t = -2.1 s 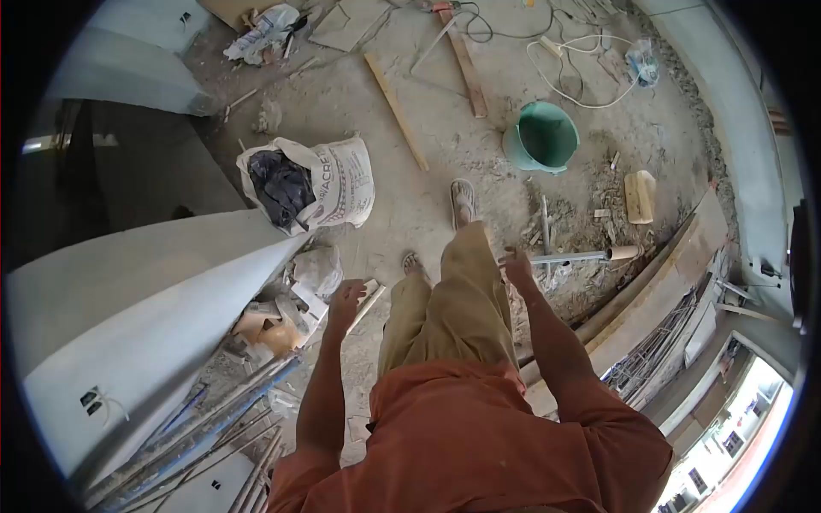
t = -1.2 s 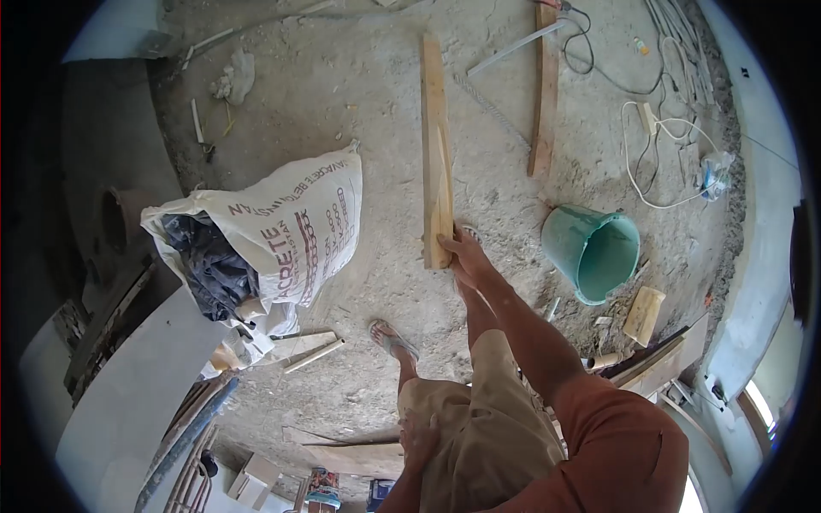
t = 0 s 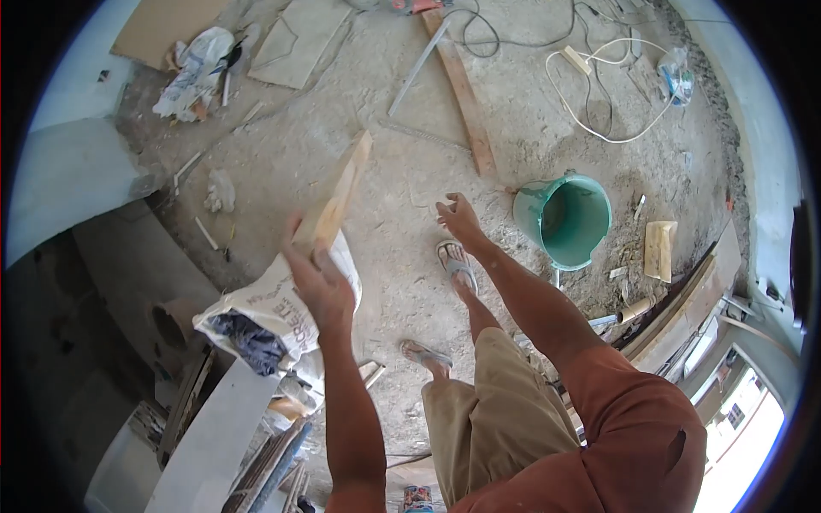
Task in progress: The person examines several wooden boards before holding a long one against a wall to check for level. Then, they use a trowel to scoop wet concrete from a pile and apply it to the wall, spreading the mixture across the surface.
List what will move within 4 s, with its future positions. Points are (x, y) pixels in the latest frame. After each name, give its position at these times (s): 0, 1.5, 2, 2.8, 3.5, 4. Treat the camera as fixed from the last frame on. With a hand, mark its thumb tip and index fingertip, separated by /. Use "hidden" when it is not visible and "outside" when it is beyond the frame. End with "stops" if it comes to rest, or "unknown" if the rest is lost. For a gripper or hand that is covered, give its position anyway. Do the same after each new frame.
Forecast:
pale long wooden board: (341, 195) (370, 273) (415, 380) (495, 390) (503, 398) (502, 402)
reddish-brown wooden board: (463, 92) (510, 212) (542, 361) (518, 430) (515, 411) (506, 408)
left hand: (320, 243)/(295, 222) (320, 314)/(307, 313) (384, 432)/(363, 416) (485, 419)/(473, 405) (495, 427)/(480, 417) (489, 438)/(475, 426)
right hand: (437, 204)/(448, 197) (499, 283)/(529, 258) (561, 383)/(568, 378) (505, 440)/(524, 437) (495, 434)/(517, 425) (478, 437)/(514, 419)

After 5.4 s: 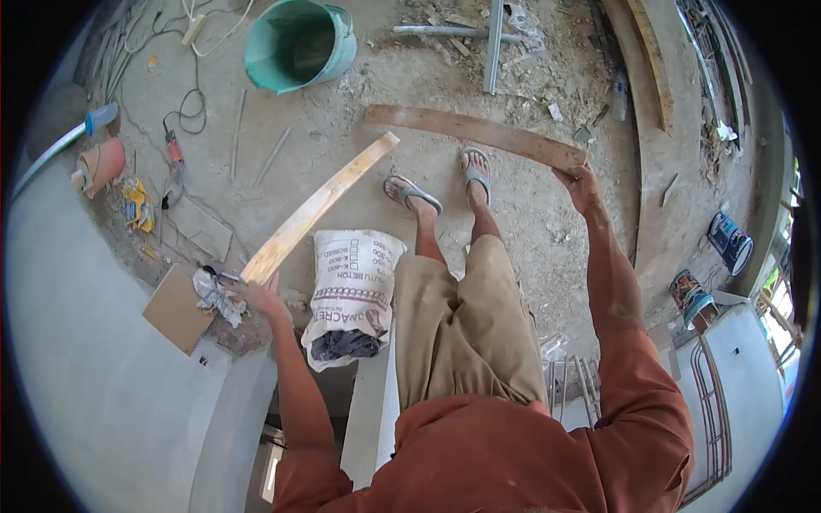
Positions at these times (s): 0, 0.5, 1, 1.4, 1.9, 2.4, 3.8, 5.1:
pale long wooden board: (318, 205) (337, 199) (521, 424) (564, 442) (598, 455) (671, 403) (761, 322) hidden
reddish-brown wooden board: (478, 131) (458, 130) stops
left hand: (251, 279)/(251, 271) (273, 269)/(263, 263) (366, 484)/(400, 510) outside outside outside unknown
right hand: (570, 168)/(569, 152) (540, 166)/(549, 162) (557, 232)/(513, 224) (646, 289)/(639, 277) (669, 338)/(679, 335) (675, 340)/(679, 311) (757, 333)/(754, 316) unknown

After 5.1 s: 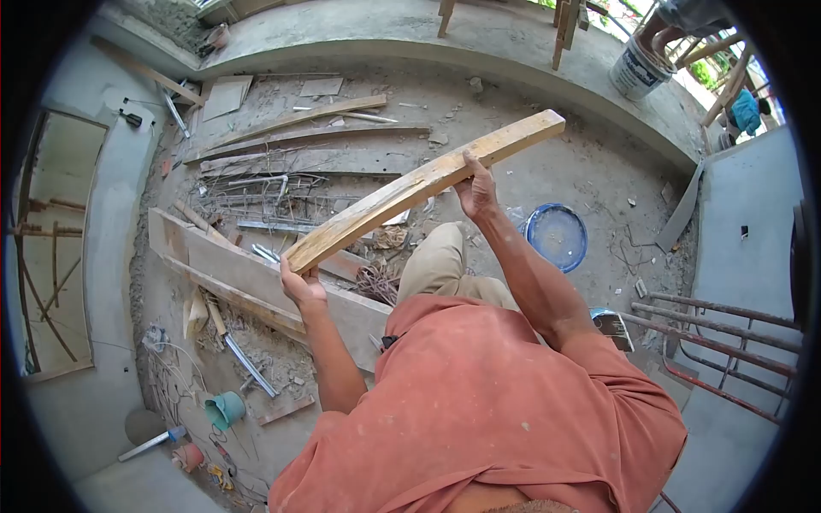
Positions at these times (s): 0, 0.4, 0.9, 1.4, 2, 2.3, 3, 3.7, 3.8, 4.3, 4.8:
pale long wooden board: (421, 185) (431, 122) (439, 77) (421, 23) outside outside outside outside outside outside outside
left hand: (279, 257)/(289, 250) (299, 233)/(314, 228) (325, 181)/(337, 178) (366, 143)/(372, 145) (331, 59)/(342, 53) (337, 11)/(347, 6) outside/(268, 7) outside outside outside (167, 4)/(169, 9)
right hand: (467, 154)/(469, 149) (444, 102)/(447, 95) (450, 44)/(453, 51) outside/(423, 2) outside outside outside outside outside outside outside

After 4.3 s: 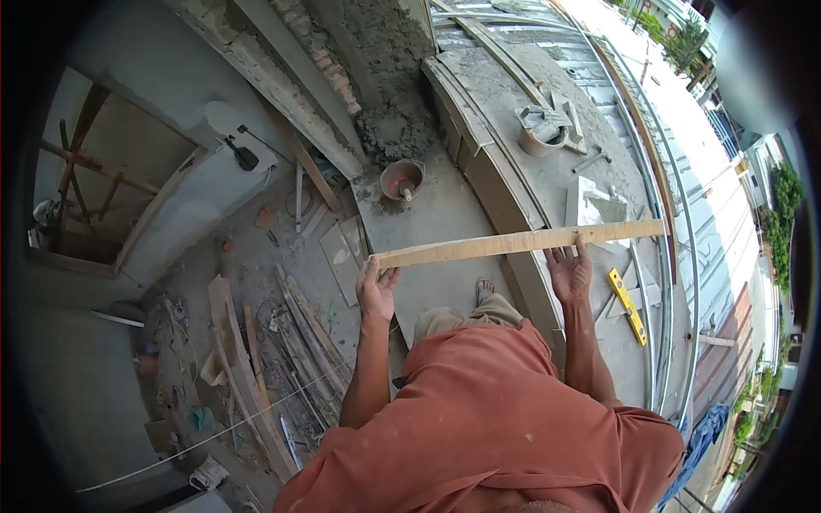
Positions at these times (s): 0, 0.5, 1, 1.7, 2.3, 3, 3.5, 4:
pale long wooden board: (517, 242) (416, 99) (404, 33) (389, 27) (383, 14) (366, 21) stops
left hand: (373, 259)/(378, 258) (314, 133)/(322, 138) (320, 134)/(328, 142) (340, 40)/(344, 55) (323, 26)/(328, 38) (357, 143)/(363, 155) (360, 154)/(364, 166) (351, 148)/(355, 157)
right hand: (581, 239)/(575, 231) (456, 84)/(459, 88) (427, 18)/(432, 26) (403, 7)/(405, 14) (397, 3)/(398, 6) (378, 9)/(380, 14) stops

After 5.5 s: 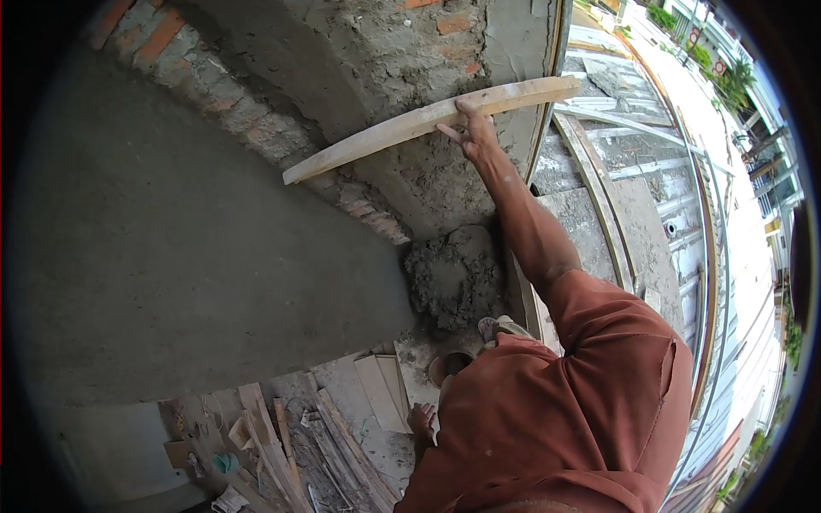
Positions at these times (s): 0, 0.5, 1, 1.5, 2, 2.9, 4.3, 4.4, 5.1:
pale long wooden board: (427, 119) (477, 215) (502, 221) (470, 199) (447, 153) (431, 126) (472, 217) (472, 215) (469, 209)
left hand: (415, 400)/(418, 400) (402, 379)/(405, 380) (393, 335)/(394, 316) (389, 322)/(379, 306) (406, 391)/(408, 392) (412, 410)/(413, 410) (478, 432)/(474, 434) (479, 431)/(475, 434) (474, 427)/(470, 429)
right hand: (459, 102)/(463, 102) (535, 184)/(509, 153) (553, 208)/(527, 166) (514, 178)/(503, 169) (474, 139)/(477, 138) (471, 111)/(472, 118) (491, 208)/(491, 209) (490, 206)/(491, 207) (489, 199)/(489, 200)

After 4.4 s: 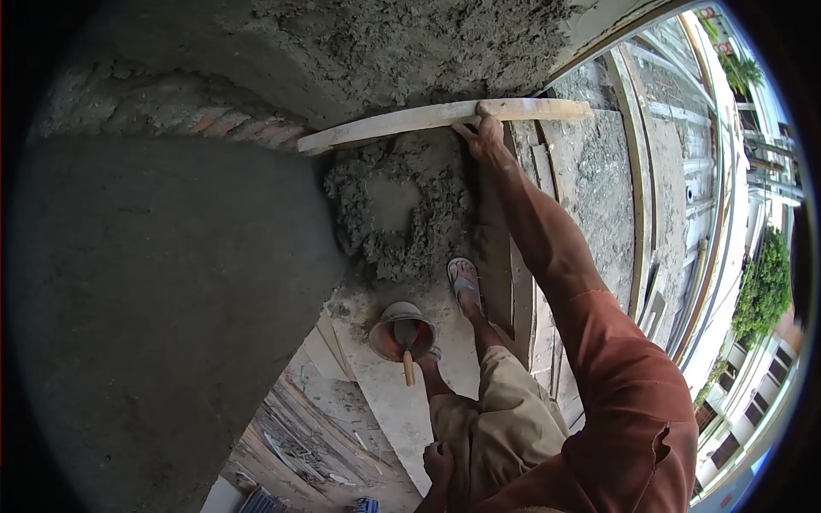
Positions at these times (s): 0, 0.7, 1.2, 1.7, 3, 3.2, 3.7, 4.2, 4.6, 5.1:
pale long wooden board: (443, 115) (440, 106) (435, 108) (435, 114) (438, 81) (442, 90) (442, 68) (446, 66) (469, 26) outside
left hand: (446, 444)/(440, 443) (439, 442)/(434, 441) (439, 440)/(433, 439) (400, 280)/(399, 275) (304, 112)/(310, 118) (318, 119)/(323, 124) (285, 111)/(286, 112) (276, 107)/(286, 110) (238, 86)/(261, 91) (173, 42)/(210, 49)
right hand: (479, 105)/(479, 106) (480, 93)/(477, 94) (479, 95)/(474, 95) (479, 98)/(473, 100) (493, 70)/(482, 74) (487, 81)/(478, 85) (502, 59)/(491, 66) (503, 52)/(492, 64) (532, 12)/(518, 29) outside

